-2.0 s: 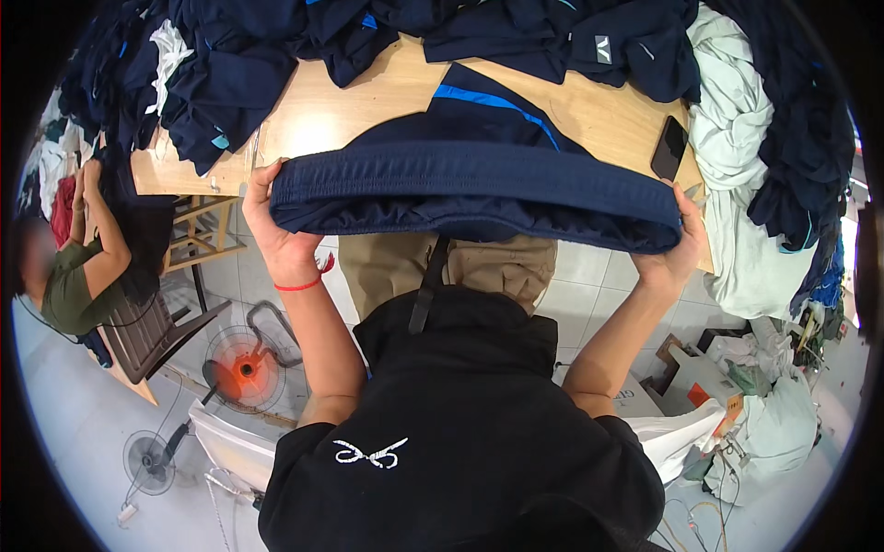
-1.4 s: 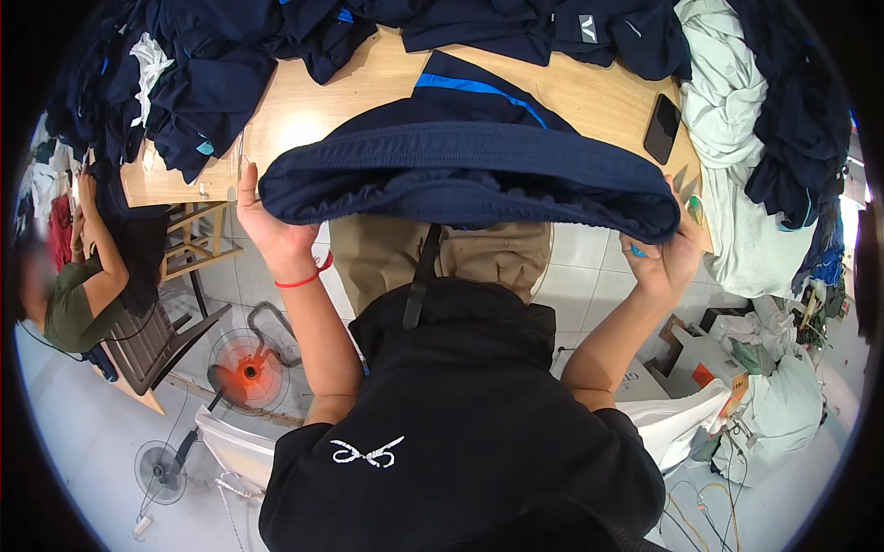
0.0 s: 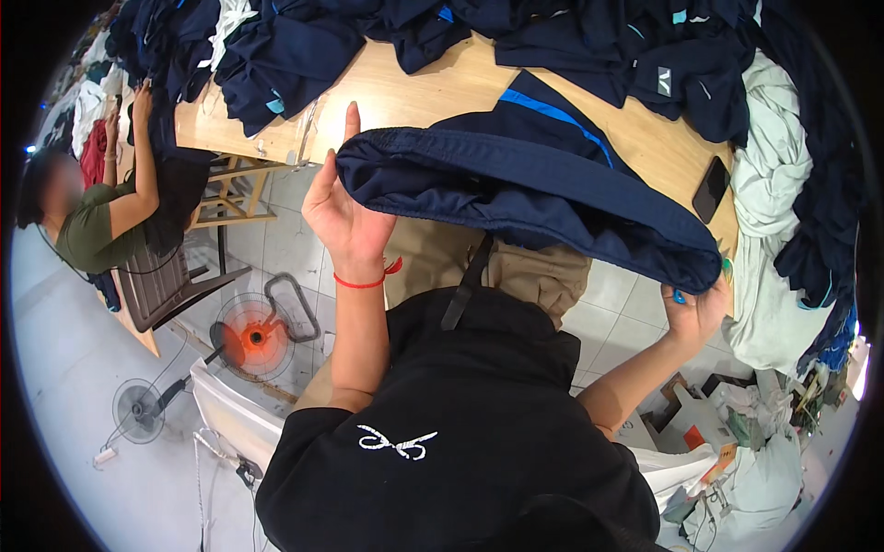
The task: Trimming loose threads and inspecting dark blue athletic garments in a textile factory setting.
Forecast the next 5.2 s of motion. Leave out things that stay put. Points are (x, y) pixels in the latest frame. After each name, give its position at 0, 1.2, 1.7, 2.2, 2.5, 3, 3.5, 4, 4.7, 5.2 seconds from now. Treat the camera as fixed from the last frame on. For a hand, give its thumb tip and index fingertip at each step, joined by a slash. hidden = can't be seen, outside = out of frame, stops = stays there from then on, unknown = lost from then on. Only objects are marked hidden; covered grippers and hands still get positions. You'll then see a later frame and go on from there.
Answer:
navy shorts with blue stripe: (525, 179) (541, 175) (540, 177) (553, 173) (551, 172) (555, 167) (553, 181) (552, 178) (557, 169) (550, 184)
blue-handled thread snips: (695, 284) (582, 210) (626, 250) (603, 262) (601, 246) (582, 241) (580, 240) (577, 238) (592, 233) (604, 318)
left hand: (324, 157)/(356, 109) (470, 223)/(491, 131) (491, 225)/(474, 163) (508, 216)/(494, 175) (515, 216)/(499, 177) (520, 211)/(514, 177) (517, 198)/(520, 192) (519, 211)/(523, 205) (530, 216)/(531, 200) (464, 231)/(479, 224)
right hand: (709, 256)/(707, 258) (551, 195)/(567, 145) (601, 211)/(606, 202) (554, 228)/(576, 198) (574, 206)/(580, 208) (553, 202)/(560, 203) (646, 205)/(638, 204) (549, 243)/(576, 226) (548, 246)/(550, 216) (614, 256)/(620, 265)

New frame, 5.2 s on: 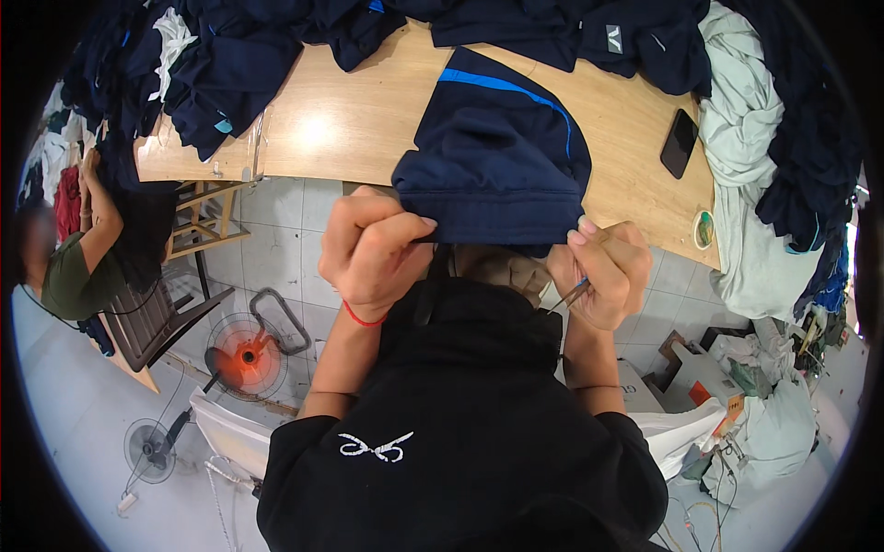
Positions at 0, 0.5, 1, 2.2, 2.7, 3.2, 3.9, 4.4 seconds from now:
navy shorts with blue stripe: (495, 159) (495, 155) (471, 153) (473, 165) (481, 167) (484, 164) (481, 171) (480, 171)
blue-handled thread snips: (573, 293) (628, 241) (717, 219) (637, 151) (634, 148) (568, 167) (583, 185) (544, 168)
left hand: (415, 221)/(423, 212) (369, 204)/(372, 170) (318, 172)/(287, 144) (338, 111)/(330, 137) (353, 126)/(356, 117) (467, 144)/(465, 128) (503, 261)/(508, 251) (409, 165)/(389, 134)
right hand: (577, 225)/(581, 234) (625, 200)/(631, 203) (693, 188)/(714, 193) (614, 140)/(612, 146) (619, 132)/(613, 147) (553, 159)/(549, 152) (552, 168)/(566, 168) (530, 173)/(554, 156)

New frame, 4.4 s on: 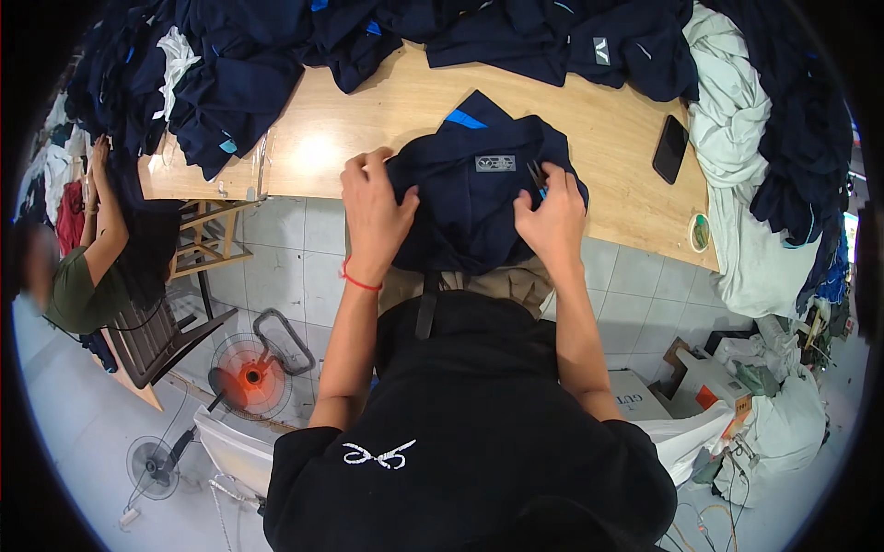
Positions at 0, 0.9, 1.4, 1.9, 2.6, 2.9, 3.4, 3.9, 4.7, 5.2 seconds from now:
navy shorts with blue stripe: (477, 186) (514, 171) (520, 146) (510, 157) (520, 185) (528, 185) (508, 172) (507, 176) (518, 175) (494, 167)
blue-handled thread snips: (539, 181) (711, 208) (743, 188) (675, 177) (621, 197) (633, 197) (631, 189) (631, 176) (609, 214) (592, 218)
left hand: (408, 183)/(389, 153) (357, 116)/(346, 133) (341, 50)/(319, 60) (401, 180)/(383, 134) (522, 88)/(516, 77) (507, 176)/(503, 169) (525, 243)/(529, 230) (464, 189)/(463, 179) (520, 193)/(523, 157) (514, 188)/(514, 188)
right hand: (525, 187)/(548, 169) (672, 169)/(692, 156) (732, 162)/(739, 148) (648, 157)/(655, 140) (598, 193)/(587, 148) (614, 192)/(609, 135) (613, 184)/(612, 127) (595, 164)/(610, 136) (572, 203)/(595, 156) (539, 218)/(544, 200)

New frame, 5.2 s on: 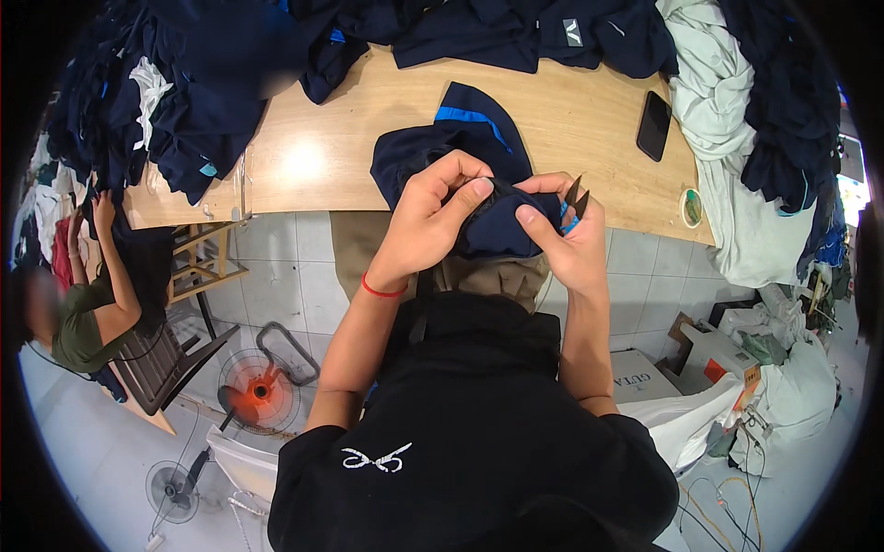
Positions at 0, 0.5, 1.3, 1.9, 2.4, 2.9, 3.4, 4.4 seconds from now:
navy shorts with blue stripe: (467, 166) (500, 159) (475, 164) (459, 168) (451, 164) (440, 171) (442, 179) (438, 187)
blue-handled thread snips: (573, 207) (556, 174) (528, 126) (539, 207) (521, 209) (502, 182) (534, 188) (580, 186)
left hand: (489, 185)/(489, 185) (409, 164)/(408, 153) (462, 187)/(457, 174) (425, 212)/(417, 165) (374, 206)/(315, 123) (428, 210)/(353, 121) (431, 204)/(408, 153) (357, 215)/(368, 201)
right hand: (518, 213)/(522, 193) (600, 145)/(618, 132) (493, 134)/(488, 103) (500, 193)/(497, 186) (519, 210)/(516, 209) (462, 183)/(458, 160) (483, 192)/(484, 180) (553, 178)/(548, 181)

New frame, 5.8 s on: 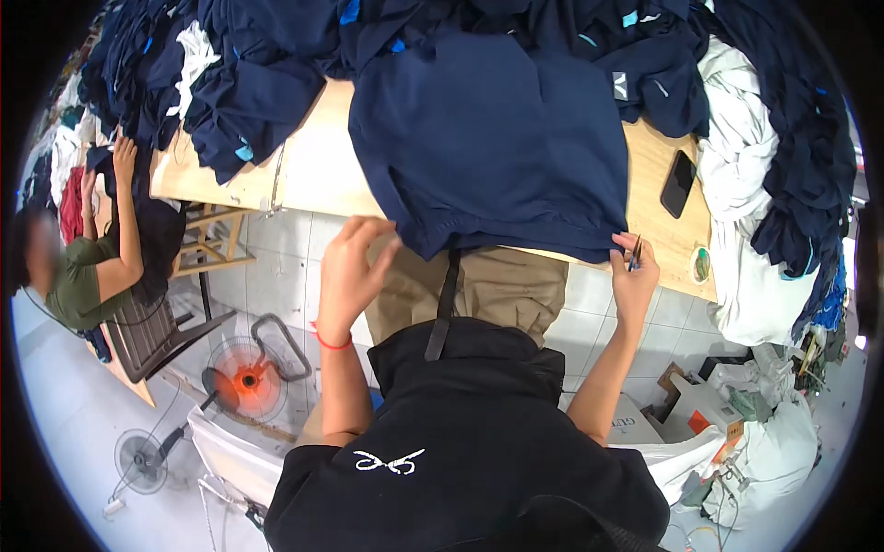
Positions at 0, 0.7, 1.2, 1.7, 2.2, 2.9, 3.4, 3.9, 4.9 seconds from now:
navy shorts with blue stripe: (495, 149) (496, 164) (527, 172) (536, 174) (539, 171) (512, 206) (531, 183) (527, 182) (536, 179)
blue-handled thread snips: (634, 255) (606, 234) (618, 237) (624, 227) (562, 211) (610, 228) (614, 241) (608, 250) (618, 233)
left hand: (393, 237)/(390, 222) (385, 150)/(370, 144) (386, 220)/(395, 208) (436, 264)/(438, 258) (483, 249)/(465, 240) (292, 231)/(310, 210) (328, 211)/(388, 153) (310, 209)/(359, 156) (427, 215)/(405, 171)
right hand: (619, 255)/(623, 238) (597, 218)/(595, 207) (601, 225)/(598, 218) (600, 212)/(597, 205) (541, 197)/(551, 191) (597, 231)/(584, 230) (613, 216)/(600, 188) (613, 214)/(601, 190) (600, 214)/(597, 188)

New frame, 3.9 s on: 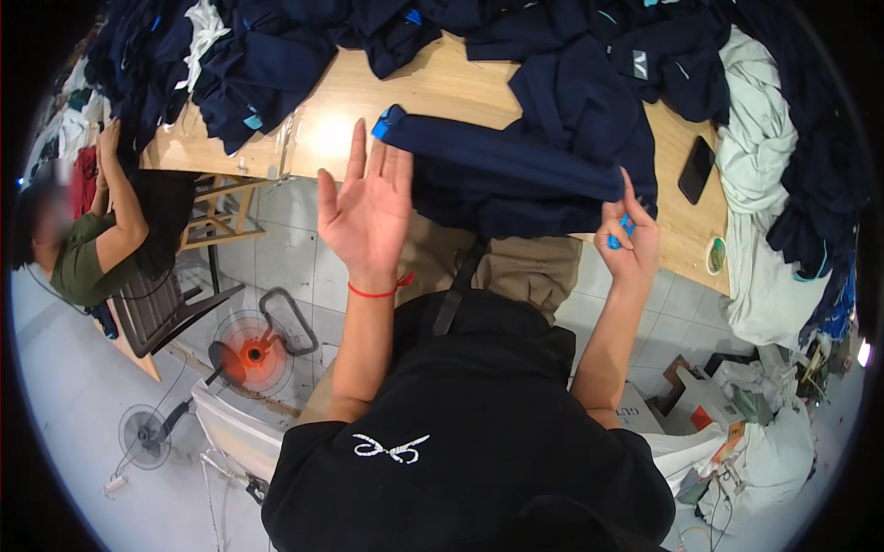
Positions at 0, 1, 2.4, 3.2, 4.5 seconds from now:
navy shorts with blue stripe: (541, 152) (552, 147) (547, 147) (556, 147) (558, 143)
blue-handled thread snips: (623, 229) (634, 209) (578, 207) (599, 237) (607, 225)
left hand: (315, 174)/(366, 121) (436, 179)/(415, 134) (501, 169)/(506, 170) (486, 194)/(485, 176) (452, 190)/(451, 161)
right hand: (628, 191)/(617, 167) (617, 187)/(614, 161) (555, 191)/(556, 173) (591, 203)/(587, 211) (571, 206)/(568, 202)

